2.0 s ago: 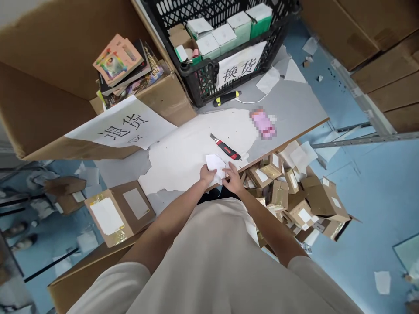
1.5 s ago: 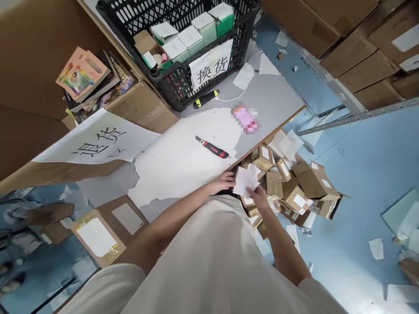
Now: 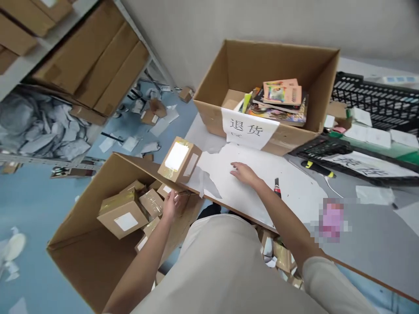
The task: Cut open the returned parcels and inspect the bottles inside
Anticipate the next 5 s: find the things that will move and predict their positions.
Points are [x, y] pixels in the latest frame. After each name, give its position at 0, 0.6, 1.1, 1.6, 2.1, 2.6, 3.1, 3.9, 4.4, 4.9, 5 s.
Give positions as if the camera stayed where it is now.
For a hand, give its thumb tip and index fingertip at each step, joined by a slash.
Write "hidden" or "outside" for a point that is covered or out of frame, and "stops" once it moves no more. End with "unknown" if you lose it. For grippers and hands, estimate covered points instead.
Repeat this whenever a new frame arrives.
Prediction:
small taped cardboard parcel: [180, 161] [191, 164] [242, 182] [242, 185] stops
left hand: [175, 189]/[177, 189] [163, 171]/[171, 166] [221, 175]/[223, 169] [219, 189]/[221, 177] [221, 176]/[222, 178] [217, 195]/[220, 183] [221, 178]/[219, 183] [220, 189]/[222, 185] [220, 177]/[220, 183] [219, 194]/[222, 184] [219, 192]/[222, 184]
right hand: [231, 171]/[230, 163] [208, 162]/[210, 158] [256, 203]/[260, 201] [254, 206]/[262, 195] [261, 192]/[259, 194] [254, 211]/[258, 199] [265, 196]/[262, 197] [258, 205]/[258, 200] [264, 195]/[260, 196] [255, 209]/[257, 198] [255, 208]/[256, 199]

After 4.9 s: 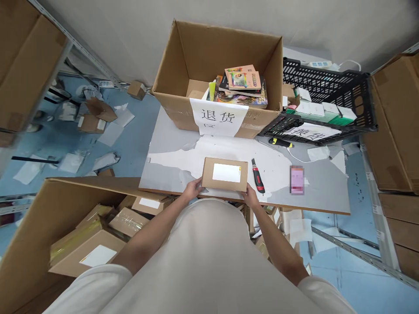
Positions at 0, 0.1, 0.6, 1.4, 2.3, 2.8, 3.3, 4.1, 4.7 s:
red and black utility knife: [258, 177] [258, 177] [258, 177] [260, 162] [217, 173] [222, 174] [245, 175] [278, 186] [271, 187]
left hand: [205, 189]/[206, 179] [205, 187]/[206, 178] [204, 170]/[205, 172] [217, 188]/[220, 178] [216, 185]/[222, 178] [214, 184]/[222, 178] [214, 183]/[224, 178] [220, 185]/[227, 177] [228, 183]/[229, 157]
right hand: [241, 192]/[240, 182] [241, 190]/[240, 182] [249, 173]/[244, 177] [262, 170]/[264, 155] [235, 174]/[218, 168] [240, 174]/[222, 168] [263, 176]/[244, 172] [280, 195]/[277, 184] [267, 194]/[265, 184]

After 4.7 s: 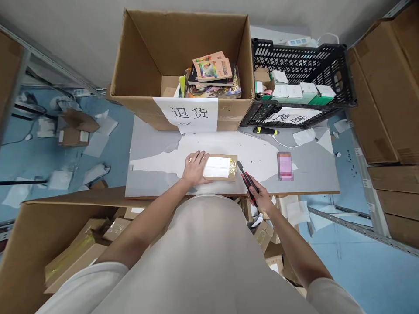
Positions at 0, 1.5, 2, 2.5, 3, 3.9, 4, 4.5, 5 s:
red and black utility knife: [247, 181] hidden [232, 189] [241, 162] [245, 171] [244, 182] [243, 186] [248, 174] [241, 167]
left hand: [212, 180]/[210, 154] [203, 183]/[201, 172] [206, 156]/[201, 141] [190, 172]/[183, 170] [205, 176]/[202, 154] [212, 178]/[210, 152] [212, 179]/[210, 152] [209, 176]/[198, 150] [188, 175]/[190, 173]

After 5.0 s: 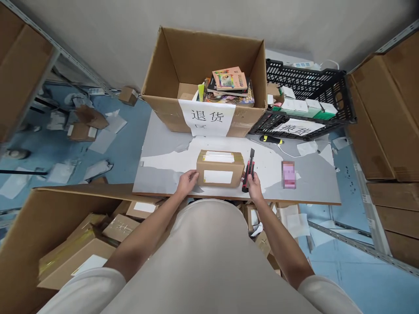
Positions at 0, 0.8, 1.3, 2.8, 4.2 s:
red and black utility knife: [249, 170] [248, 168] [247, 167] [255, 180] [254, 184]
left hand: [198, 174]/[199, 172] [201, 187]/[200, 181] [199, 167]/[199, 173] [205, 187]/[214, 181] [215, 187]/[213, 161]

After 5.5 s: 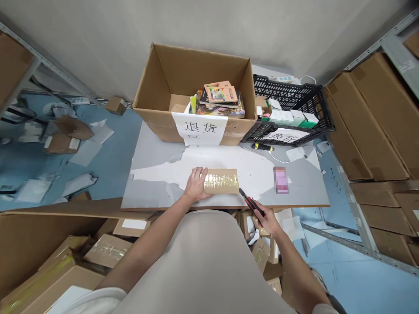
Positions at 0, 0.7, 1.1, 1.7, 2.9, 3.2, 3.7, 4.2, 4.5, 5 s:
red and black utility knife: [251, 204] [228, 179] [232, 185] [238, 193] [243, 192] [243, 192] [243, 192] [245, 201] [246, 203] [251, 199]
left hand: [214, 193]/[209, 168] [203, 189]/[200, 179] [205, 186]/[196, 174] [197, 169]/[194, 162] [211, 194]/[207, 169] [211, 194]/[207, 169] [211, 193]/[207, 168] [210, 190]/[208, 168] stops
right hand: [254, 210]/[252, 201] [227, 182]/[224, 181] unknown

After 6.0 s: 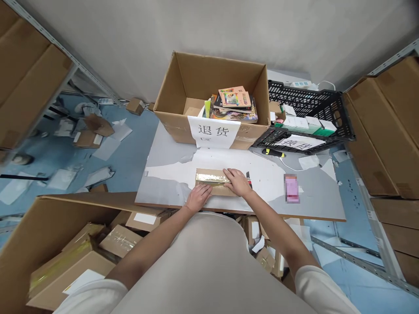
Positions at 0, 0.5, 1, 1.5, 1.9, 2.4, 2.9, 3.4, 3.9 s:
left hand: [210, 195]/[214, 189] [211, 195]/[214, 188] [211, 194]/[213, 190] [211, 194]/[213, 188] [210, 197]/[208, 176] [201, 190]/[204, 170] [204, 187]/[208, 184] [213, 194]/[208, 187] [209, 198]/[197, 174]
right hand: [224, 185]/[224, 171] [225, 173]/[226, 172] [207, 181]/[202, 171] [203, 165]/[205, 161] [225, 184]/[220, 179] [217, 193]/[214, 190] [227, 192]/[219, 190] [231, 186]/[229, 186] [228, 187]/[226, 183]

